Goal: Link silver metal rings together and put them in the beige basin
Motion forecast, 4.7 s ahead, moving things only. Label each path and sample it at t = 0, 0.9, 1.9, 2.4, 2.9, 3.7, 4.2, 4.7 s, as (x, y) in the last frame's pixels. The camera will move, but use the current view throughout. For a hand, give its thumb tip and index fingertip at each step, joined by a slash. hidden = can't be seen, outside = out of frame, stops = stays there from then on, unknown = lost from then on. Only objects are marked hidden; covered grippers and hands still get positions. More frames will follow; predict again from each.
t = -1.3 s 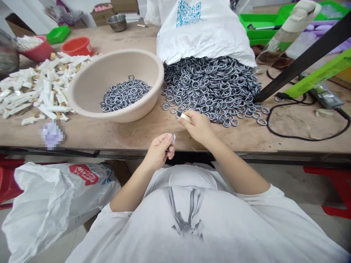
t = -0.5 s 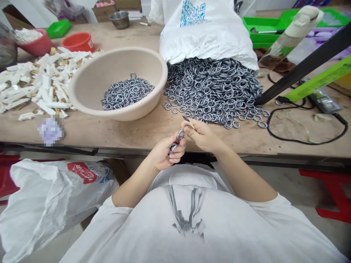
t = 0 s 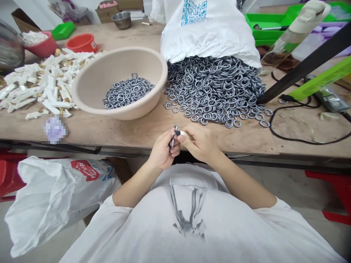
small white-handled knife: (182, 133) (170, 113) (185, 132) (185, 117) (167, 107) (181, 132) (178, 131) (181, 138)
bunch of silver rings: (173, 140) (161, 142) (174, 142) (173, 143) (161, 144) (172, 146) (171, 147) (170, 144)
left hand: (179, 127)/(173, 140) (165, 133)/(167, 133) (179, 128)/(175, 139) (179, 132)/(175, 144) (166, 129)/(164, 139) (179, 132)/(176, 139) (179, 133)/(174, 140) (176, 131)/(172, 141)
right hand: (177, 135)/(182, 139) (174, 111)/(175, 111) (183, 132)/(182, 139) (182, 115)/(184, 124) (168, 108)/(170, 106) (171, 134)/(171, 133) (169, 136)/(171, 133) (174, 142)/(185, 146)

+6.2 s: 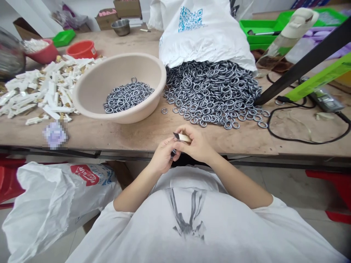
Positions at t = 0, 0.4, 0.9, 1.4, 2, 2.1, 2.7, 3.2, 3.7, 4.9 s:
small white-handled knife: (183, 137) (166, 118) (168, 118) (188, 126) (180, 135) (180, 137) (184, 132) (183, 133) (180, 133) (188, 135)
bunch of silver rings: (173, 151) (167, 147) (165, 147) (172, 146) (172, 151) (172, 151) (174, 150) (174, 151) (173, 151) (176, 152)
single silver ring: (164, 111) (164, 111) (171, 120) (179, 130) hidden hidden hidden hidden hidden hidden
left hand: (181, 137)/(178, 146) (173, 137)/(174, 141) (169, 138)/(172, 140) (174, 127)/(179, 143) (180, 138)/(177, 145) (181, 139)/(177, 146) (182, 139)/(178, 146) (181, 137)/(177, 145) (180, 138)/(176, 146) (184, 140)/(181, 146)
right hand: (172, 145)/(176, 138) (167, 119)/(165, 113) (174, 116)/(173, 116) (178, 127)/(178, 136) (173, 143)/(175, 139) (174, 143)/(174, 140) (174, 134)/(178, 142) (175, 136)/(176, 140) (176, 135)/(175, 136) (177, 138)/(180, 142)

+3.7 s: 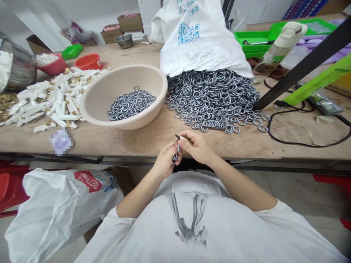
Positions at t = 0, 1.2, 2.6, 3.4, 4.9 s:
small white-handled knife: (182, 138) (189, 140) (186, 139) (189, 135) (200, 132)
bunch of silver rings: (175, 156) (178, 157) (176, 155) (179, 152) (182, 135)
left hand: (182, 143)/(178, 151) (186, 145)/(183, 151) (184, 143)/(180, 150) (185, 143)/(181, 150) (188, 127)/(183, 133)
right hand: (178, 140)/(177, 141) (179, 143)/(182, 147) (177, 143)/(180, 147) (189, 136)/(183, 143) (202, 122)/(196, 132)

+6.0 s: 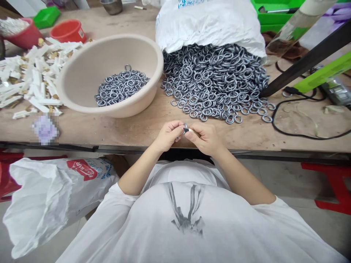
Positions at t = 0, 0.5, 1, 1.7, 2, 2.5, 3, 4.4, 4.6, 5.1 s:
small white-handled knife: (190, 130) (197, 122) (206, 121) (209, 121) (208, 123) (210, 122) (200, 100) (208, 94) (195, 111) (188, 114)
bunch of silver rings: (182, 131) (188, 136) hidden hidden hidden hidden hidden hidden hidden hidden
bunch of silver rings: hidden hidden hidden hidden hidden (192, 105) (191, 101) (190, 102) (176, 91) (166, 124)
left hand: (188, 127)/(181, 134) (192, 134)/(185, 140) unknown
right hand: (185, 130)/(195, 138) (187, 124)/(191, 130) (198, 120)/(203, 127) (202, 119)/(206, 129) (200, 122)/(207, 131) (201, 119)/(203, 126) (189, 105)/(191, 100) (195, 94)/(198, 104) (186, 112)/(192, 113) (189, 115)/(188, 113)

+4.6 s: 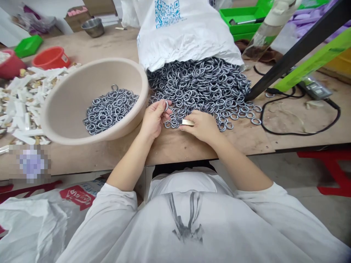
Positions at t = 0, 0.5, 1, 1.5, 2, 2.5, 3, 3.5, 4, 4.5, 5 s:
small white-handled knife: (186, 122) (180, 125) (187, 135) (189, 137) (178, 145) (178, 147) (187, 130) (184, 129) (181, 126) (183, 142) (180, 147)
bunch of silver rings: (165, 107) (160, 142) (179, 143) (180, 147) (174, 144) (174, 144) (177, 146) (167, 150) (157, 153) (174, 148) (174, 146)
left hand: (169, 97)/(170, 104) (167, 123)/(165, 128) (186, 139)/(181, 144) (182, 138)/(179, 150) (175, 132)/(173, 147) (175, 132)/(173, 147) (177, 133)/(175, 148) (169, 138)/(169, 151) (160, 136)/(160, 140) (175, 141)/(173, 150) (176, 141)/(170, 151)
right hand: (178, 124)/(184, 124) (182, 126)/(181, 124) (179, 137)/(179, 138) (181, 136)/(182, 140) (176, 149)/(181, 151) (176, 152)/(181, 152) (182, 135)/(186, 142) (182, 131)/(183, 131) (182, 126)/(181, 129) (175, 144)/(173, 139) (176, 151)/(182, 154)

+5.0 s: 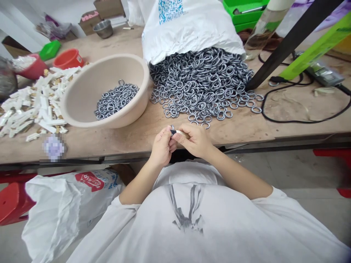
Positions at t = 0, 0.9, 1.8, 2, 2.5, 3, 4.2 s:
small white-handled knife: (177, 132) (175, 115) (166, 114) (169, 114) (171, 116) (177, 114) (172, 126)
bunch of silver rings: (172, 131) (165, 135) (151, 140) (152, 140) (157, 139) (159, 138) (167, 138)
left hand: (173, 125)/(169, 137) (166, 128)/(165, 141) (155, 124)/(151, 134) (156, 125)/(153, 134) (162, 124)/(159, 134) (162, 124)/(164, 130) (170, 126)/(168, 136)
right hand: (173, 134)/(180, 140) (168, 118)/(173, 122) (170, 115)/(171, 114) (170, 116)/(172, 113) (171, 118)/(174, 115) (169, 117)/(172, 122) (164, 131)/(168, 128)

